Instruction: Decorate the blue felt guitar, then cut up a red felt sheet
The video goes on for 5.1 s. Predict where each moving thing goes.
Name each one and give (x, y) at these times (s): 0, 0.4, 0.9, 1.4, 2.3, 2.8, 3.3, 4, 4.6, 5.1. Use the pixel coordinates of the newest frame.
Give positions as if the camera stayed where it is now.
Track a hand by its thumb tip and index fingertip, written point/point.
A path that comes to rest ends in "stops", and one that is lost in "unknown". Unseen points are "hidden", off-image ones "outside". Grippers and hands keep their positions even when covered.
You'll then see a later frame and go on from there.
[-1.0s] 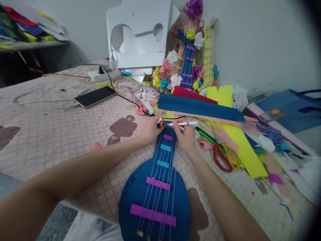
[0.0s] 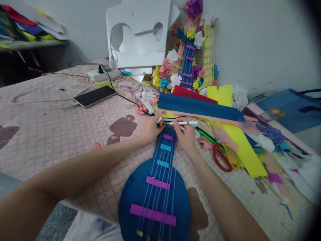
white marker pen: (183, 123) (182, 123) (181, 123) (182, 123) (182, 123) (182, 123) (182, 124) (182, 123) (186, 122) (191, 124)
right hand: (175, 122)/(173, 123) (175, 122)/(173, 124) (174, 122)/(172, 124) (175, 122)/(173, 124) (174, 122)/(172, 124) (175, 122)/(173, 124) (174, 122)/(173, 124) (174, 122)/(172, 125) (178, 121)/(176, 121) (182, 122)/(179, 123)

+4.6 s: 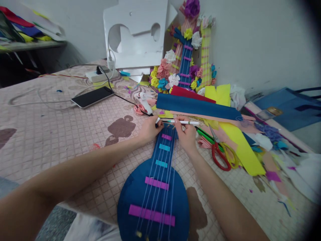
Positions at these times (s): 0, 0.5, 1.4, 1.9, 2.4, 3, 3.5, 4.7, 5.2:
white marker pen: (184, 122) (189, 124) (186, 125) (186, 124) (185, 124) (186, 125) (186, 124) (191, 125) (191, 125)
white marker cap: (157, 120) (160, 120) (165, 120) (165, 120) (165, 119) (165, 120) (165, 120) hidden hidden
white hot glue gun: (145, 106) (145, 106) (145, 106) (145, 106) (145, 106) (145, 106) (145, 106) (144, 104) (147, 97)
left hand: (161, 127)/(159, 127) (164, 127)/(161, 125) (166, 125)/(165, 126) (166, 125)/(165, 126) (166, 125)/(165, 126) (166, 125)/(165, 126) (166, 125)/(165, 126) (137, 102)/(141, 97) (141, 91)/(143, 89)

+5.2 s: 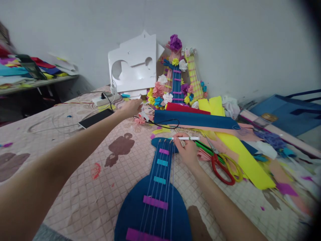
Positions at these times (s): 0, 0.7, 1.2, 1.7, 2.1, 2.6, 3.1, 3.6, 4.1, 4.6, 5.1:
white marker pen: (186, 139) (151, 130) (149, 127) (149, 128) (182, 137) (189, 137) (181, 137) stops
white marker cap: hidden hidden hidden hidden (104, 137) (159, 133) stops
pink felt flower: (139, 121) (139, 121) (139, 124) (114, 131) stops
left hand: (139, 110)/(140, 108) (133, 113)/(133, 111) (136, 124)/(138, 123) (108, 135)/(111, 136) (110, 139)/(108, 140) (162, 142)/(160, 139) stops
right hand: (175, 137)/(174, 139) (150, 126)/(145, 123) (151, 123)/(147, 120) (149, 124)/(146, 122) (172, 132)/(166, 126) (179, 138)/(178, 137) (173, 138)/(172, 139) stops

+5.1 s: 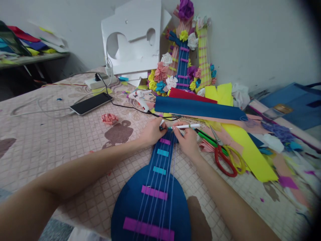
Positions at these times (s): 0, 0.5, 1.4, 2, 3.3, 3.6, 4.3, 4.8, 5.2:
white marker pen: (184, 127) (184, 127) (184, 127) (185, 126) (186, 126) (199, 126) (197, 133) (198, 133) (188, 137)
white marker cap: (162, 123) (162, 123) (162, 123) (162, 122) (162, 122) (162, 122) (160, 116) (159, 111) (157, 111)
left hand: (164, 130)/(163, 129) (164, 130)/(163, 129) (164, 130)/(163, 129) (164, 130)/(163, 129) (164, 130)/(163, 129) (165, 131)/(163, 128) (167, 129)/(170, 126) (169, 121)/(162, 116) (166, 120)/(161, 116)
right hand: (175, 127)/(174, 128) (175, 127)/(174, 128) (175, 127)/(173, 128) (176, 127)/(175, 128) (176, 127)/(175, 128) (186, 124)/(185, 124) (189, 125)/(185, 123) (190, 125)/(186, 123) (181, 131)/(178, 127)

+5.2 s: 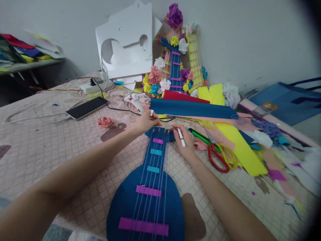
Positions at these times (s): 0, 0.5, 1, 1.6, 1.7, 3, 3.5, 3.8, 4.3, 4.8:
white marker pen: (181, 137) (180, 136) (180, 136) (186, 128) (184, 128) stops
white marker cap: (151, 113) (157, 119) (146, 107) (162, 120) stops
left hand: (161, 121)/(155, 117) (156, 130)/(157, 126) (150, 115)/(145, 114) (164, 130)/(163, 126) stops

